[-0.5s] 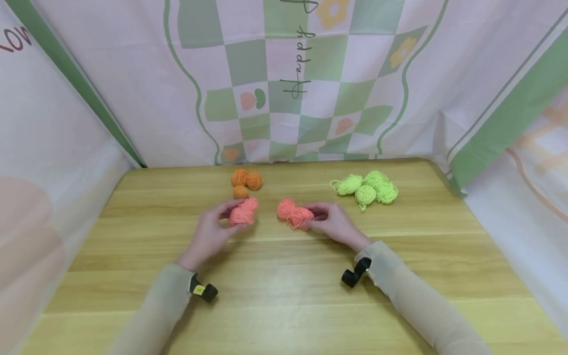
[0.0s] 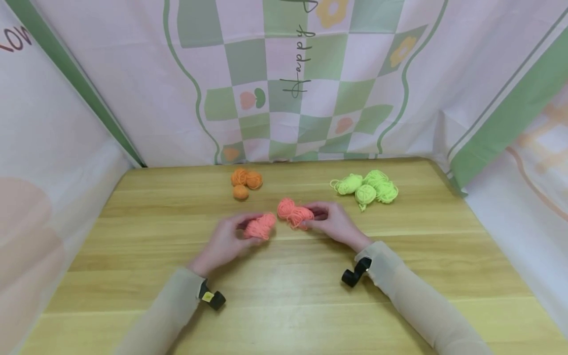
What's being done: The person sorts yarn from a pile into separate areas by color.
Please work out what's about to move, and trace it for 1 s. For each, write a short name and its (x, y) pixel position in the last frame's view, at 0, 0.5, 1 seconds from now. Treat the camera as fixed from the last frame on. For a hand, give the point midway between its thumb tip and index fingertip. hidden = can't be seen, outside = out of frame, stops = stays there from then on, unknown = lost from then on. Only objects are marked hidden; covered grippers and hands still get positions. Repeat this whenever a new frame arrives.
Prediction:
pink yarn bundle: (261, 227) (275, 234) (284, 235)
left hand: (274, 228) (288, 236) (296, 237)

